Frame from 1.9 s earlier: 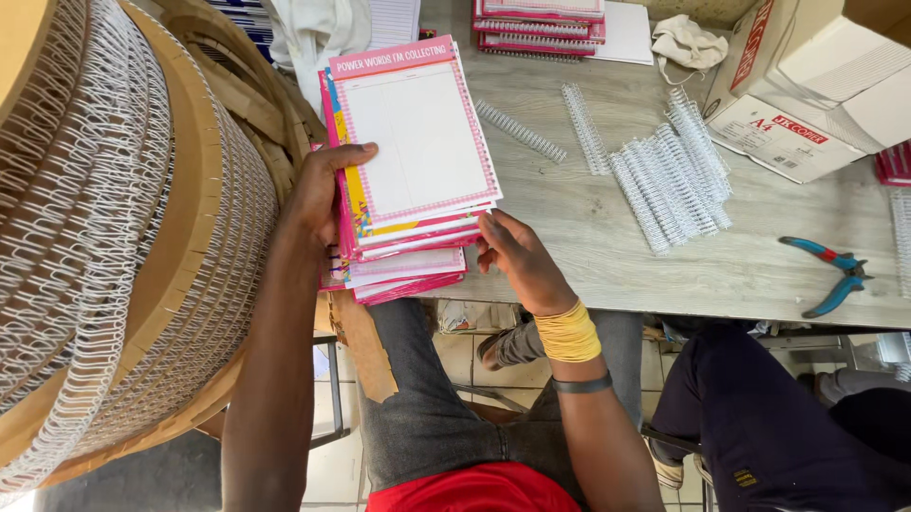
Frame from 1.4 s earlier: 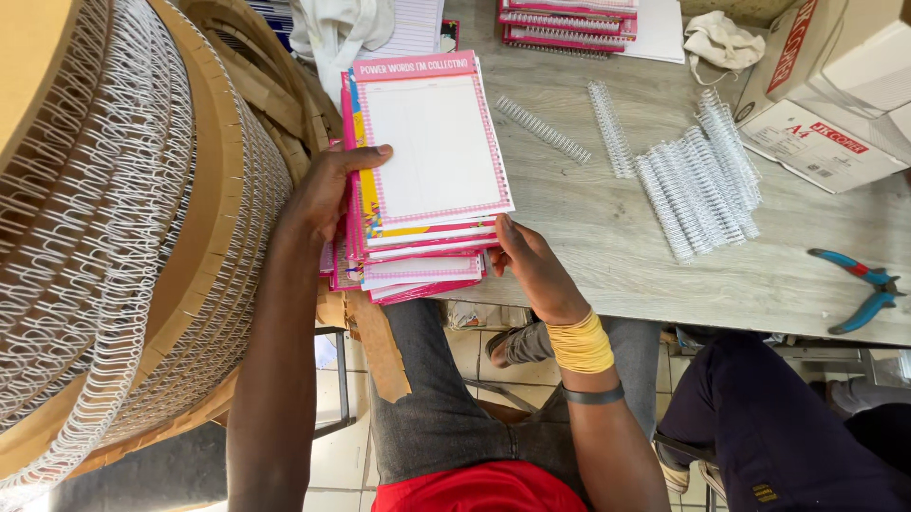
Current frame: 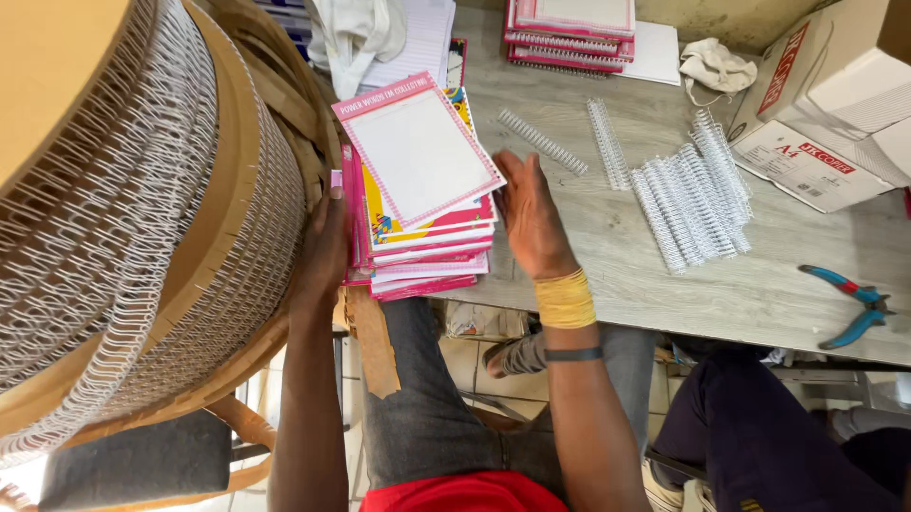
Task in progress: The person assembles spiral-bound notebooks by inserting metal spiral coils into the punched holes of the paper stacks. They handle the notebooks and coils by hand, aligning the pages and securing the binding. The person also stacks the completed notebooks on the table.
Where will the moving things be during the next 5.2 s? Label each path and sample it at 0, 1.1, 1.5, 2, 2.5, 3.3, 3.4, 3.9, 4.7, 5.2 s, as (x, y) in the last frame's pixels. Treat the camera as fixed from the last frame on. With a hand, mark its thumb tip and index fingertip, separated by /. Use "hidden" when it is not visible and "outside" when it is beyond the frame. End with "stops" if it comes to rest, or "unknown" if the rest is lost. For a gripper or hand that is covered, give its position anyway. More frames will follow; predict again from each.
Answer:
stack of pink unbound notebooks: hidden outside outside outside (553, 173) (380, 131) (382, 128) (410, 144) (421, 150) (431, 146)
block of punched pages with pink header: hidden hidden outside outside (570, 167) (375, 117) (377, 114) (410, 131) (422, 135) (432, 128)
left hand: (345, 186)/(340, 187) (504, 259)/(456, 211) outside/(855, 434) (835, 434)/(822, 403) (508, 184)/(494, 167) (328, 95)/(350, 76) (336, 96)/(354, 82) (391, 111)/(348, 89) (393, 115)/(352, 74) (478, 237)/(466, 182)
right hand: (528, 175)/(493, 164) (601, 303)/(601, 263) outside outside/(776, 442) (673, 313)/(662, 309) (468, 226)/(462, 193) (499, 199)/(479, 171) (448, 195)/(461, 153) (484, 215)/(476, 169) (561, 289)/(534, 273)

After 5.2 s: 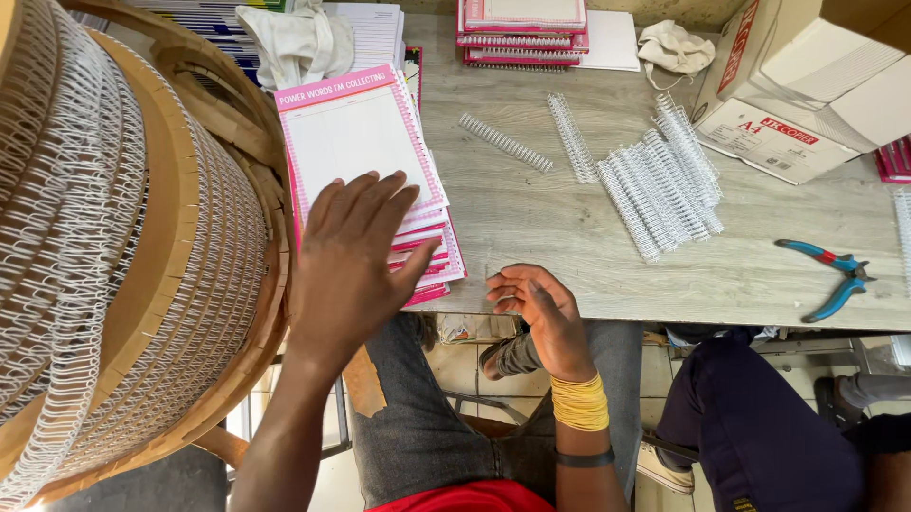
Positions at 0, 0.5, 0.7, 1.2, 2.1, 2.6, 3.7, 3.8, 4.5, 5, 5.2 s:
block of punched pages with pink header: (356, 149) (356, 149) (356, 149) (356, 149) (356, 149) (356, 149) (356, 149) (356, 149) (370, 146) (522, 177) (574, 252)
pair of pink printed notebook covers: hidden hidden hidden hidden (311, 207) (311, 207) (311, 207) (311, 207) (330, 207) (477, 232) (510, 271)
left hand: (437, 250)/(417, 197) (443, 236)/(430, 184) (447, 233)/(434, 177) (384, 224)/(306, 193) (396, 246)/(297, 207) (392, 253)/(309, 212) (373, 273)/(305, 238) (377, 273)/(308, 240) (370, 266)/(310, 240) (379, 272)/(312, 251) (468, 339)/(461, 351)
right hand: (533, 291)/(506, 277) (514, 299)/(498, 290) (518, 298)/(502, 289) (501, 260)/(484, 217) (493, 246)/(484, 213) (486, 241)/(479, 205) (480, 239)/(478, 201) (481, 236)/(479, 198) (463, 191)/(465, 180) (611, 256)/(618, 234) (624, 331)/(643, 314)

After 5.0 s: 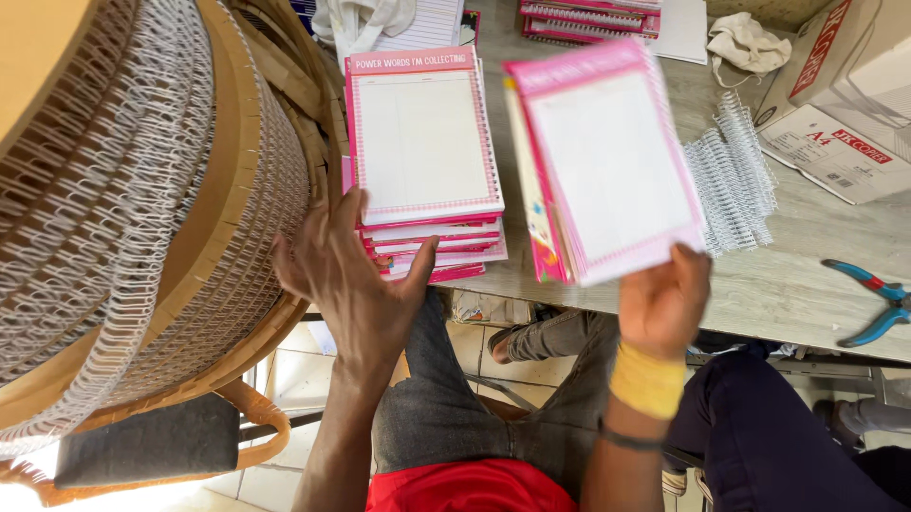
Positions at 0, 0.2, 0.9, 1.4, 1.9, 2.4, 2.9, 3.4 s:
block of punched pages with pink header: (609, 161) (630, 247) (607, 247) (595, 238) (574, 257) (568, 268) (600, 299) (567, 327)
pair of pink printed notebook covers: (541, 213) (557, 258) (538, 246) (592, 316) (810, 250) (462, 156) (489, 141) (489, 141)
left hand: (433, 243)/(369, 213) (522, 322)/(511, 333) (592, 334)/(576, 291) (554, 302)/(576, 275) (528, 306)/(553, 286) (519, 314)/(530, 307) (539, 347)/(573, 325) (510, 342)/(511, 331)
right hand: (670, 256)/(681, 233) (661, 333)/(681, 318) (614, 355)/(622, 331) (602, 352)/(601, 351) (740, 363)/(733, 360) (517, 268)/(500, 250) (616, 353)/(596, 341) (572, 374)/(564, 362)

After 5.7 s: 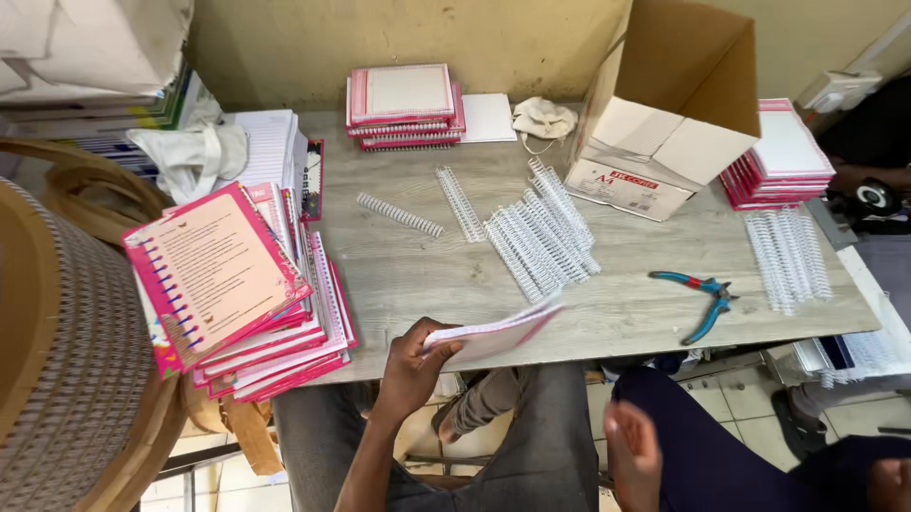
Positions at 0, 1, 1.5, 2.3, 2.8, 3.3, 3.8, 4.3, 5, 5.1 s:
block of punched pages with pink header: (494, 333) (491, 336) (496, 323) (497, 327) (485, 347) stops
white wire spiral coil: (400, 215) (400, 215) (400, 215) (400, 215) (400, 215) (419, 230) (477, 407) (481, 406) (482, 392) (482, 393)
left hand: (455, 356)/(455, 358) (472, 344)/(449, 309) (464, 326)/(454, 316) (459, 339)/(456, 352) (447, 394)/(453, 400) (450, 397)/(454, 407) (443, 393)/(426, 418) (442, 393)/(416, 416) (450, 406)/(446, 413) (451, 407)/(451, 407)
right hand: (602, 448)/(616, 426) (525, 350)/(542, 313) (542, 337)/(541, 333) (539, 328)/(534, 329) (524, 281)/(523, 280) (461, 274)/(472, 274) (456, 440)/(464, 436) (460, 436)/(454, 442) (456, 422)/(457, 426) (460, 424)/(461, 426)

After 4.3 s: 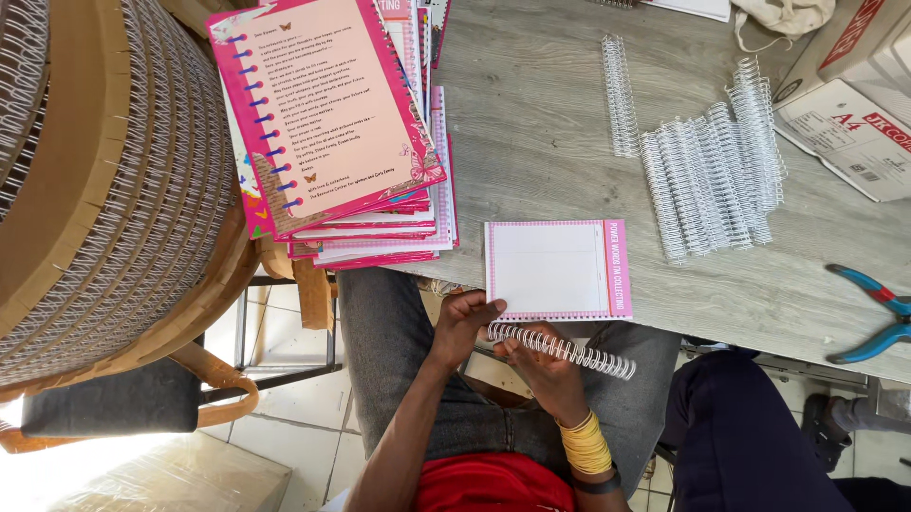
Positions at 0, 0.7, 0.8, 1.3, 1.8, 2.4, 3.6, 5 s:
white wire spiral coil: (562, 350) (571, 341) (569, 341) (566, 326) (568, 325) (562, 326) stops
left hand: (504, 310)/(471, 329) (510, 323)/(503, 328) (509, 323)/(508, 320) (509, 323)/(508, 320) (508, 331)/(509, 331) (508, 324)/(507, 330) (512, 323)/(503, 334) (534, 376)/(529, 364)
right hand: (515, 354)/(504, 355) (515, 343)/(512, 343) (519, 344)/(517, 342) (526, 327)/(529, 354) (523, 324)/(531, 359) (566, 328)/(561, 335) (610, 328)/(594, 348) (579, 338)/(569, 303)

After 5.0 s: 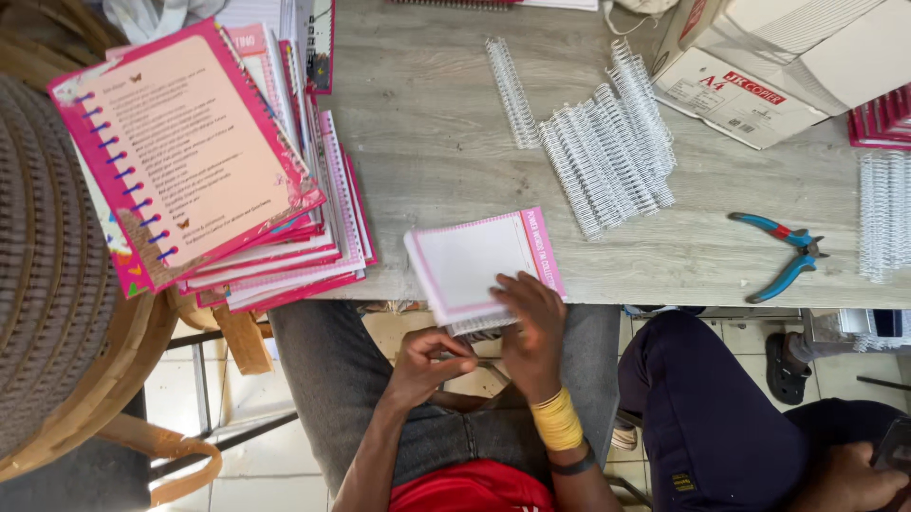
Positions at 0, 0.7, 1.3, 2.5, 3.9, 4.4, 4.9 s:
block of punched pages with pink header: (484, 267) (484, 281) (483, 280) (512, 235) (452, 217) stops
pair of pink printed notebook covers: (185, 154) (185, 154) (185, 154) (185, 154) (489, 188) (501, 305) (500, 300)
white wire spiral coil: (491, 324) (516, 327) (516, 323) (555, 328) (388, 324) hidden hidden
left hand: (478, 374)/(472, 363) (448, 328)/(459, 338) (465, 332)/(461, 331) (417, 350)/(421, 354) (363, 400)/(336, 349) (441, 330)/(422, 304) (441, 322)/(445, 310)
right hand: (515, 327)/(497, 295) (510, 341)/(510, 335) (498, 356)/(497, 342) (529, 312)/(541, 295) (545, 294)/(547, 279) (551, 350)/(541, 328) (551, 326)/(553, 333)

